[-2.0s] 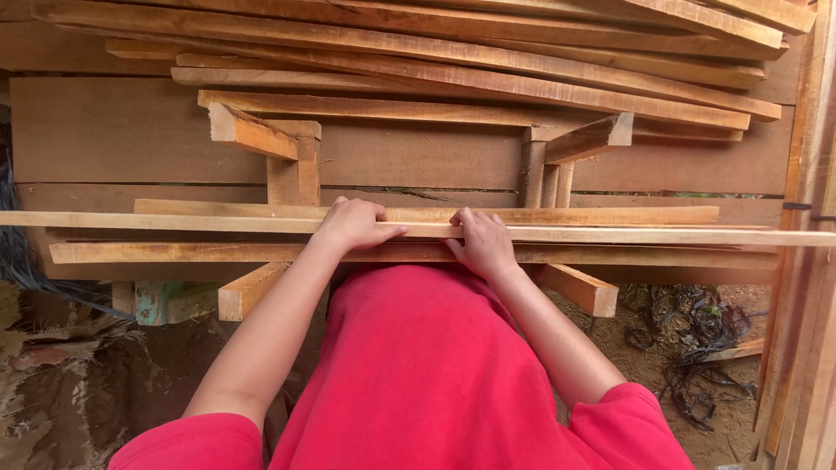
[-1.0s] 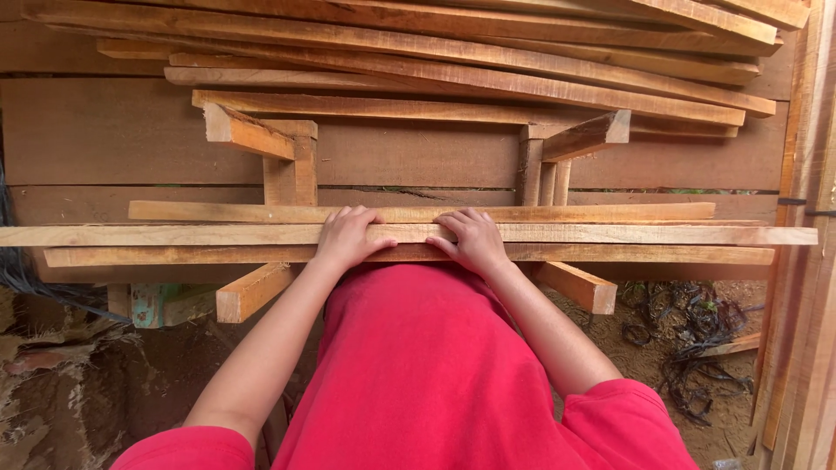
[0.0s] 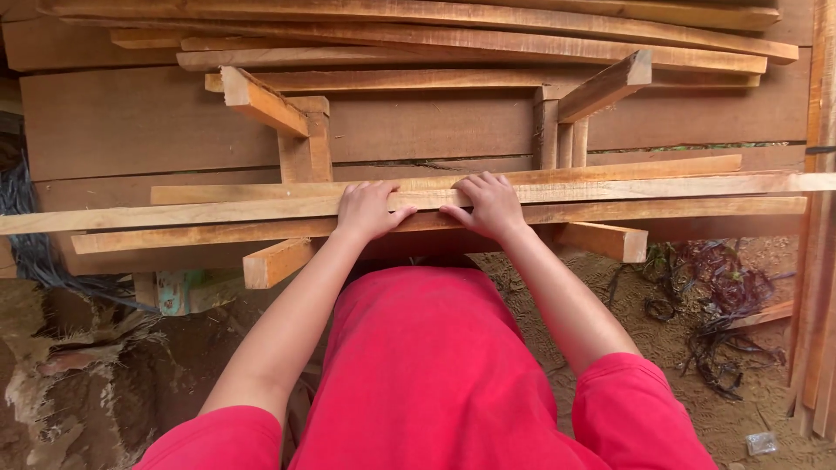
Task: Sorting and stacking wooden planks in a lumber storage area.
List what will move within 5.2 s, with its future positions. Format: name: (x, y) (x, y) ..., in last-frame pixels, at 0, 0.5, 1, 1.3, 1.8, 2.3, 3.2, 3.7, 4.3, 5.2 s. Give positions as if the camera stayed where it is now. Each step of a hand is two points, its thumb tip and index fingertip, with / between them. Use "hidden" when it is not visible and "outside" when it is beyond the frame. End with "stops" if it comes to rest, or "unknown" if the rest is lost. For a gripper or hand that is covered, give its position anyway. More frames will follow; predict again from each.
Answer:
long pale wooden plank: (421, 200) (417, 199) (420, 197) (417, 196) (415, 193) (414, 201) (416, 212) (414, 205) (413, 205) (409, 184)
left hand: (411, 209)/(395, 189) (412, 217)/(396, 192) (422, 184)/(400, 194) (428, 191)/(404, 197) (421, 192)/(401, 201) (415, 214)/(400, 193) (418, 204)/(404, 202) (414, 217)/(402, 199) (409, 219)/(399, 199) (407, 184)/(404, 179)
right hand: (445, 207)/(456, 188) (442, 207)/(454, 187) (454, 207)/(460, 184) (440, 210)/(444, 186) (439, 211)/(443, 185) (437, 212)/(441, 187) (427, 220)/(433, 203) (431, 212)/(431, 190) (430, 213)/(430, 188) (431, 189)/(431, 170)

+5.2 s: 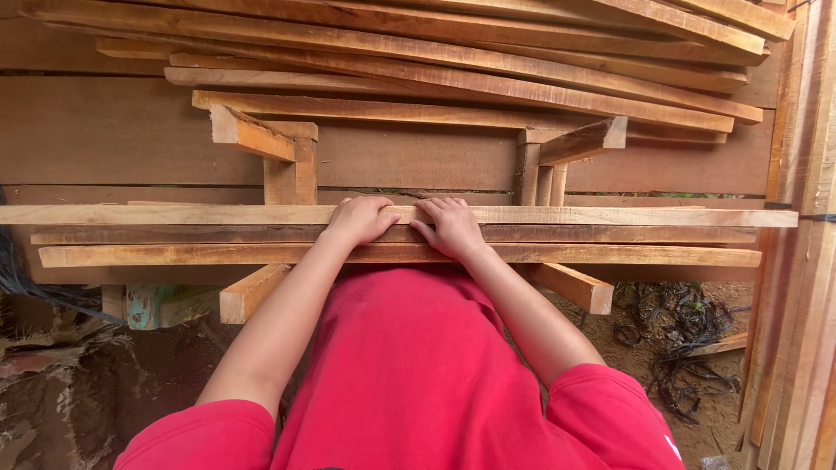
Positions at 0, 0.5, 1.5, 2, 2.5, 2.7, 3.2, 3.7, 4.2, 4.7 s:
left hand: (392, 215)/(390, 208) (395, 212)/(390, 209) (402, 203)/(387, 210) (406, 202)/(397, 202) (401, 218)/(395, 205) stops
right hand: (415, 224)/(417, 204) (414, 214)/(427, 206) (415, 205)/(439, 211) (414, 207)/(433, 207) (422, 220)/(433, 202) (422, 220)/(434, 203) (422, 223)/(437, 204) stops

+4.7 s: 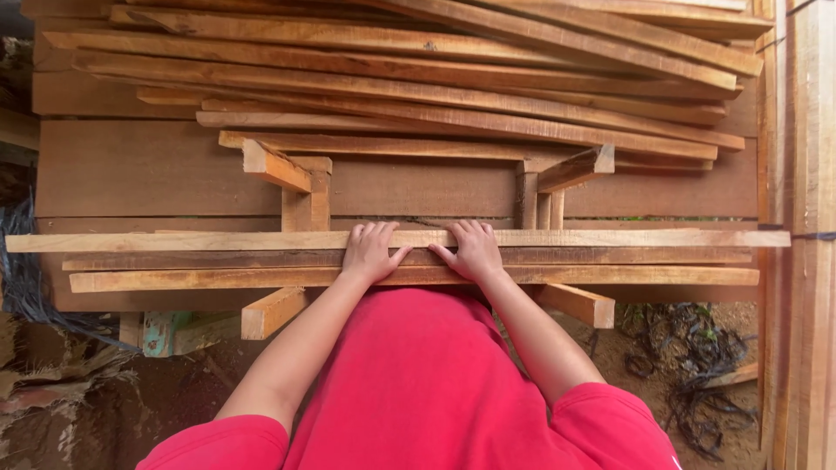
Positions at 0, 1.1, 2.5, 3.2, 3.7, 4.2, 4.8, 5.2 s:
knotted orange plank with tapered end: (419, 44) (419, 44) (419, 44) (421, 43) (422, 113) (433, 194) (426, 201) (425, 220)
left hand: (407, 249)/(397, 227) (408, 247)/(398, 226) (385, 65)/(377, 46) (379, 41)/(368, 27) (388, 110)/(361, 109) (394, 204)/(382, 187) (394, 208)/(386, 192) (394, 218)/(383, 213)
right hand: (433, 247)/(446, 229) (433, 242)/(446, 226) (474, 71)/(486, 51) (482, 49)/(493, 32) (494, 118)/(505, 109) (489, 213)/(500, 194) (466, 206)/(476, 188) (459, 216)/(476, 212)

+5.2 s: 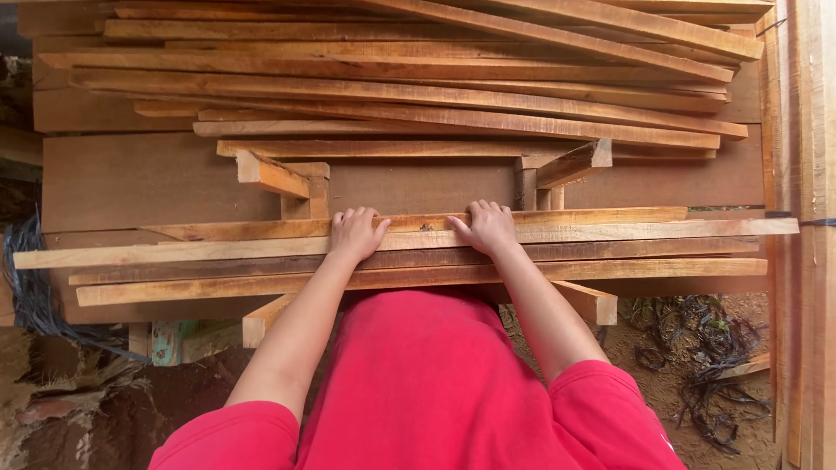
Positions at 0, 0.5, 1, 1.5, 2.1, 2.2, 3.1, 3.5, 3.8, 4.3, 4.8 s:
knotted orange plank with tapered end: (418, 223) (419, 224) (411, 257) stops
left hand: (386, 222)/(376, 218) (388, 233)/(379, 214) (385, 270)/(378, 250) (395, 286)/(381, 252) (386, 238)/(377, 231) (384, 238)/(377, 232) (385, 228)/(380, 234) (392, 218)/(376, 222) (394, 151)/(390, 148) (389, 116)/(383, 92) (379, 111)/(372, 86)
right hand: (451, 219)/(469, 214) (449, 233)/(460, 211) (449, 266)/(456, 247) (449, 268)/(458, 249) (445, 233)/(454, 228) (446, 234)/(455, 229) (437, 231)/(449, 235) (437, 214)/(447, 216) (460, 127)/(478, 106) (463, 120)/(478, 94) (483, 109)/(498, 78)

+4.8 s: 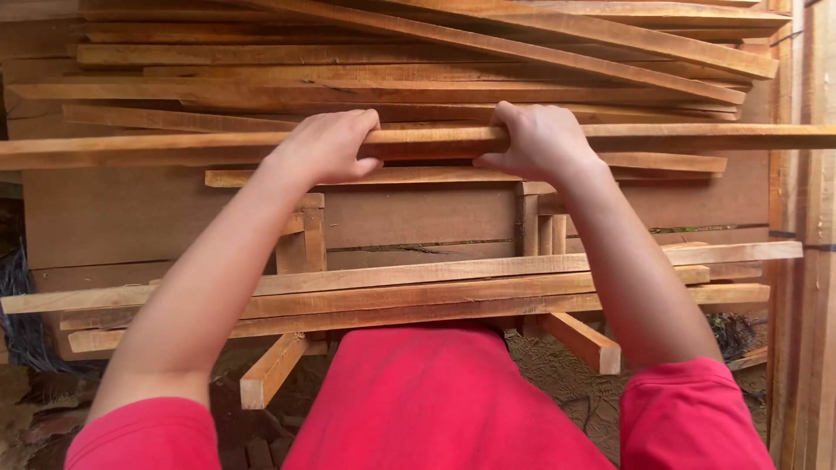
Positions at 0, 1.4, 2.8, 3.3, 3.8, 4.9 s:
long bowed brown plank: (418, 142) (413, 257) (414, 284) stops
left hand: (372, 166)/(364, 138) (392, 254)/(380, 258) (394, 300)/(377, 276) (384, 331)/(379, 273) stops
right hand: (483, 164)/(500, 130) (442, 259)/(458, 251) (451, 289)/(458, 274) (453, 339)/(448, 271) stops

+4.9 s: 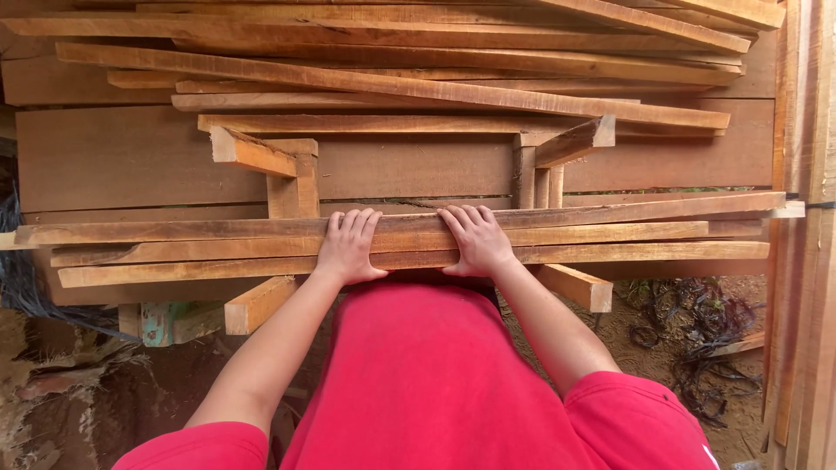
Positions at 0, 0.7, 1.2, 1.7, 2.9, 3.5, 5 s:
left hand: (381, 273)/(378, 212) (382, 273)/(376, 211) (383, 271)/(375, 208) (402, 253)/(379, 209) (393, 273)/(388, 205) (410, 261)/(395, 207) (363, 207)/(394, 238)
right hand: (448, 272)/(443, 208) (446, 271)/(441, 208) (434, 271)/(438, 205) (418, 258)/(436, 205) (394, 202)/(425, 206) (395, 198)/(416, 212) (393, 212)/(423, 215)

